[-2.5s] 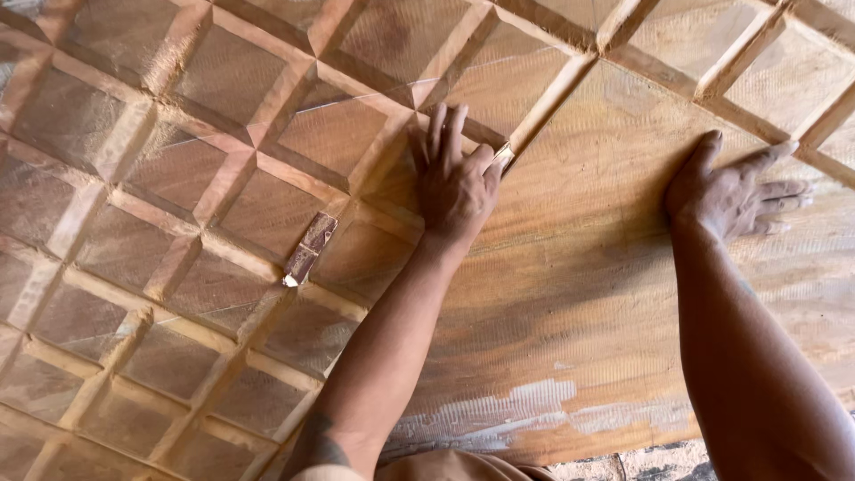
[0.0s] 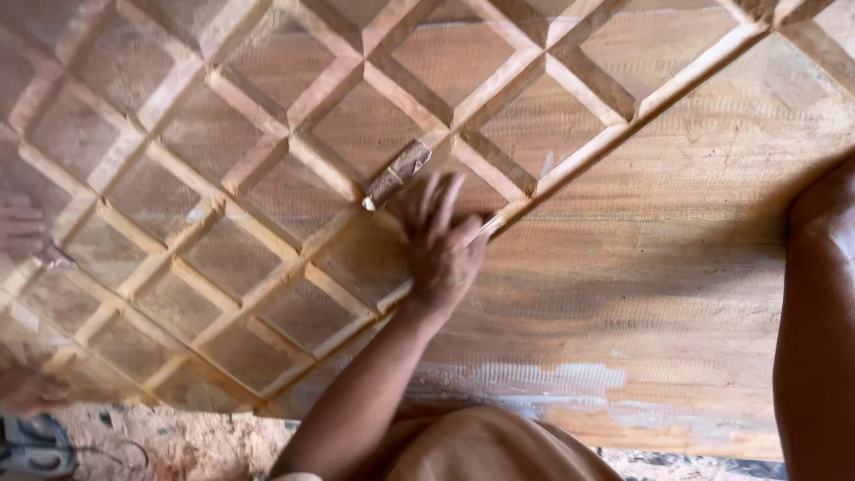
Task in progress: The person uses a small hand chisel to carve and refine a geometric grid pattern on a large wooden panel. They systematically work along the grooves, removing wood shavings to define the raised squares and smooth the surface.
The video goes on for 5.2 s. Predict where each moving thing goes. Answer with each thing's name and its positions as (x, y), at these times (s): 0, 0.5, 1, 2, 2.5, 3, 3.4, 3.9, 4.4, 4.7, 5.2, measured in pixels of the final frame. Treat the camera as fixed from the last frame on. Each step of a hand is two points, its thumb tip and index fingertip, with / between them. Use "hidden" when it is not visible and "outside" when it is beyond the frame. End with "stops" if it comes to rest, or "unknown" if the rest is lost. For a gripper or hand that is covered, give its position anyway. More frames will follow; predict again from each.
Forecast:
folded piece of sandpaper: (492, 226) (449, 263) (458, 247) (560, 168) (478, 234) (405, 287) (452, 254) (409, 288) (391, 292) (387, 299) (413, 276)
left hand: (475, 232)/(467, 247) (456, 244)/(448, 257) (470, 233)/(458, 251) (557, 162)/(552, 166) (467, 231)/(457, 239) (408, 279)/(401, 287) (438, 258)/(429, 266) (409, 287)/(400, 293) (388, 285)/(383, 298) (386, 293)/(381, 298) (411, 274)/(404, 282)

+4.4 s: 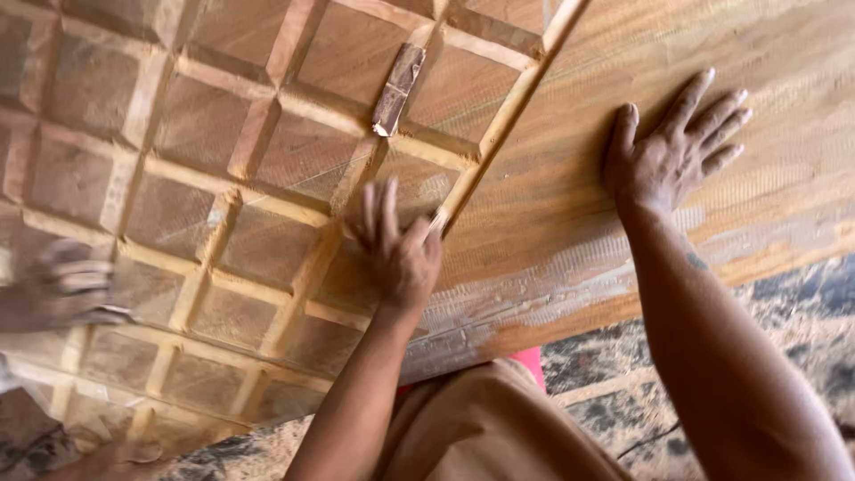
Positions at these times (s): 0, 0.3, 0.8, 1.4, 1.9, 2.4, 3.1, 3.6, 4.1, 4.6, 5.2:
folded piece of sandpaper: (437, 220) (436, 227) (454, 194) (513, 93) (494, 109) (465, 179) (558, 59) hidden hidden hidden hidden
left hand: (432, 215)/(431, 230) (433, 221)/(430, 228) (452, 192)/(447, 204) (505, 104)/(493, 112) (500, 109)/(480, 120) (459, 184)/(457, 181) (474, 252)/(438, 234) (391, 309)/(355, 329) (383, 318)/(350, 335) (375, 378)/(366, 381) (386, 361)/(377, 359)
right hand: (630, 105)/(721, 72) (631, 104)/(719, 75) (623, 108)/(711, 75) (624, 110)/(711, 78) (624, 113)/(712, 77) (609, 120)/(691, 72) (560, 56)/(551, 61) (481, 186)/(462, 188) (478, 185)/(456, 198) (417, 285)/(417, 284) (369, 360)/(356, 363)

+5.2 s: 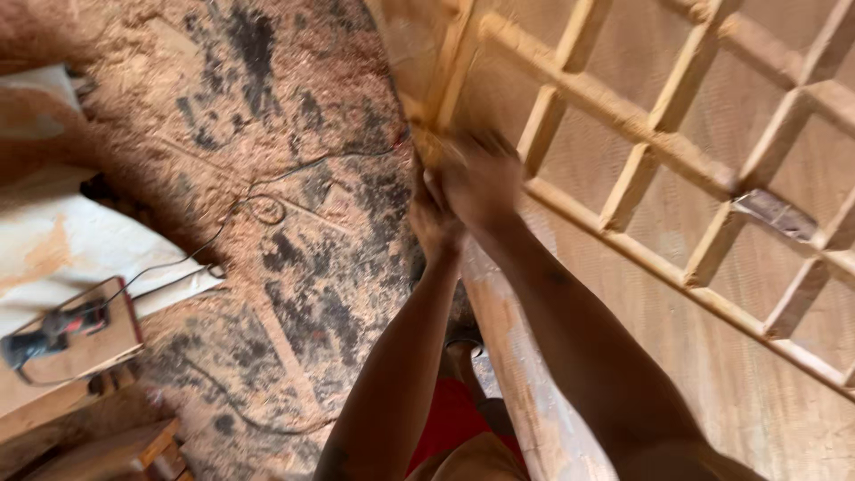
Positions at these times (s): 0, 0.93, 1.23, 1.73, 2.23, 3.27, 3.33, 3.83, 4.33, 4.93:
folded piece of sandpaper: hidden hidden hidden hidden hidden (854, 420) (839, 396) (786, 369) outside outside
left hand: (439, 173)/(416, 154) (418, 165)/(400, 152) (423, 154)/(387, 134) (683, 227)/(618, 174) (680, 228)/(621, 172) (670, 232)/(620, 176) (666, 228)/(615, 175) (665, 227)/(621, 177) (675, 232)/(619, 180) (671, 234)/(620, 181)
right hand: (461, 159)/(454, 141) (688, 312)/(676, 287) (720, 310)/(703, 289) (854, 380)/(834, 356) (854, 387)/(842, 362) (764, 369)/(760, 350) (760, 363)/(761, 344) (799, 382)/(794, 363) (816, 394)/(813, 370) outside

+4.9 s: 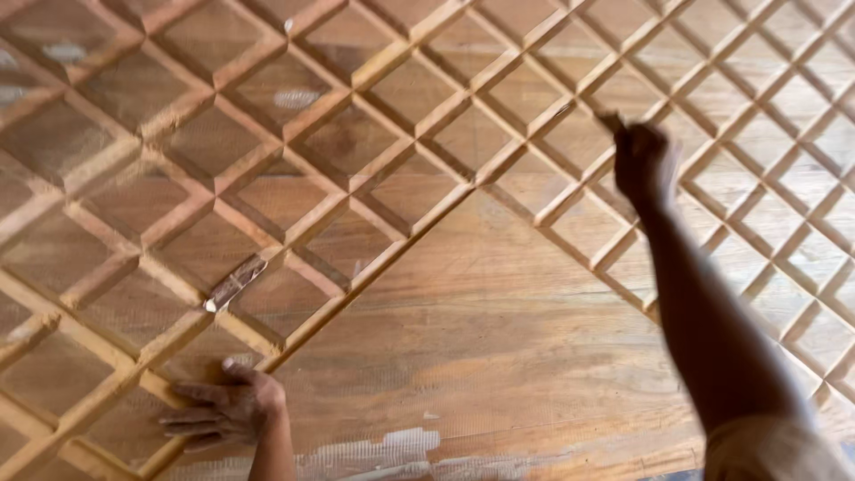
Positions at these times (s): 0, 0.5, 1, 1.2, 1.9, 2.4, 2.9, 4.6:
folded piece of sandpaper: (612, 123) (562, 398) (454, 420) (476, 381) (477, 160) (496, 153) (485, 159) (488, 161)
left hand: (228, 360)/(173, 388) (334, 356)/(287, 342) (435, 400)/(455, 392) (480, 380)/(494, 370) (480, 164)/(471, 155) (496, 159)/(485, 157) (495, 153)/(487, 157) (489, 164)/(480, 151)
right hand: (612, 129)/(606, 127) (573, 396)/(567, 387) (469, 433)/(473, 401) (478, 404)/(490, 375) (666, 248)/(711, 271) (656, 251)/(709, 270) (663, 252)/(712, 274) unknown

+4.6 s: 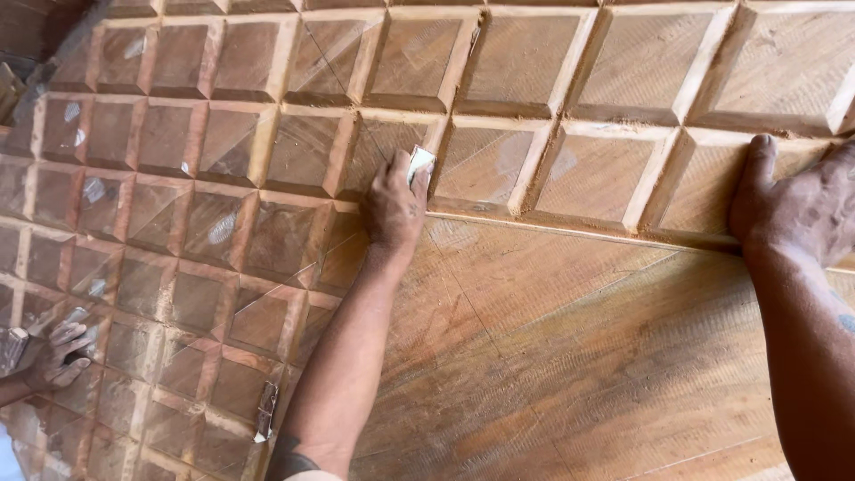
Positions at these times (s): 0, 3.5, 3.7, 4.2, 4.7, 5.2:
folded piece of sandpaper: (421, 164) (433, 141) (418, 179) (436, 99) (434, 139) (434, 140)
left hand: (422, 169)/(406, 159) (418, 150)/(422, 148) (412, 172)/(414, 164) (436, 96)/(427, 111) (437, 127)/(423, 125) (433, 161)/(430, 149)

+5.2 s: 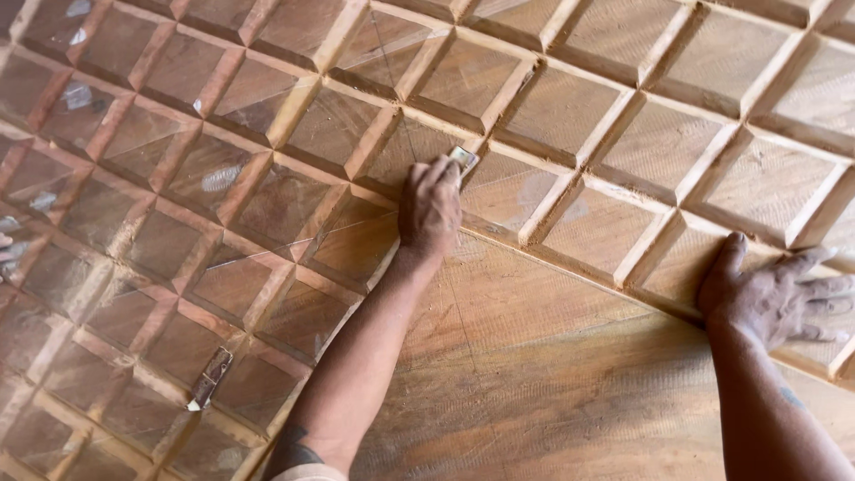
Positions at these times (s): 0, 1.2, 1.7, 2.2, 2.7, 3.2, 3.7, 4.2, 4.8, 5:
folded piece of sandpaper: (462, 162) (492, 150) (484, 168) (501, 133) (476, 174) (474, 161) (491, 131) (467, 178) (505, 121) (509, 106)
left hand: (457, 180)/(455, 169) (480, 173)/(474, 151) (482, 172)/(475, 149) (494, 153)/(490, 131) (477, 178)/(476, 162) (471, 160)/(474, 172) (476, 145)/(479, 156) (458, 178)/(463, 184) (492, 141)/(496, 133) (503, 114)/(507, 112)
right hand: (731, 234)/(837, 251) (733, 230)/(834, 246) (729, 231)/(830, 247) (732, 228)/(824, 223) (731, 224)/(823, 220) (727, 226)/(817, 219) (732, 231)/(821, 229) (733, 220)/(820, 214) stops

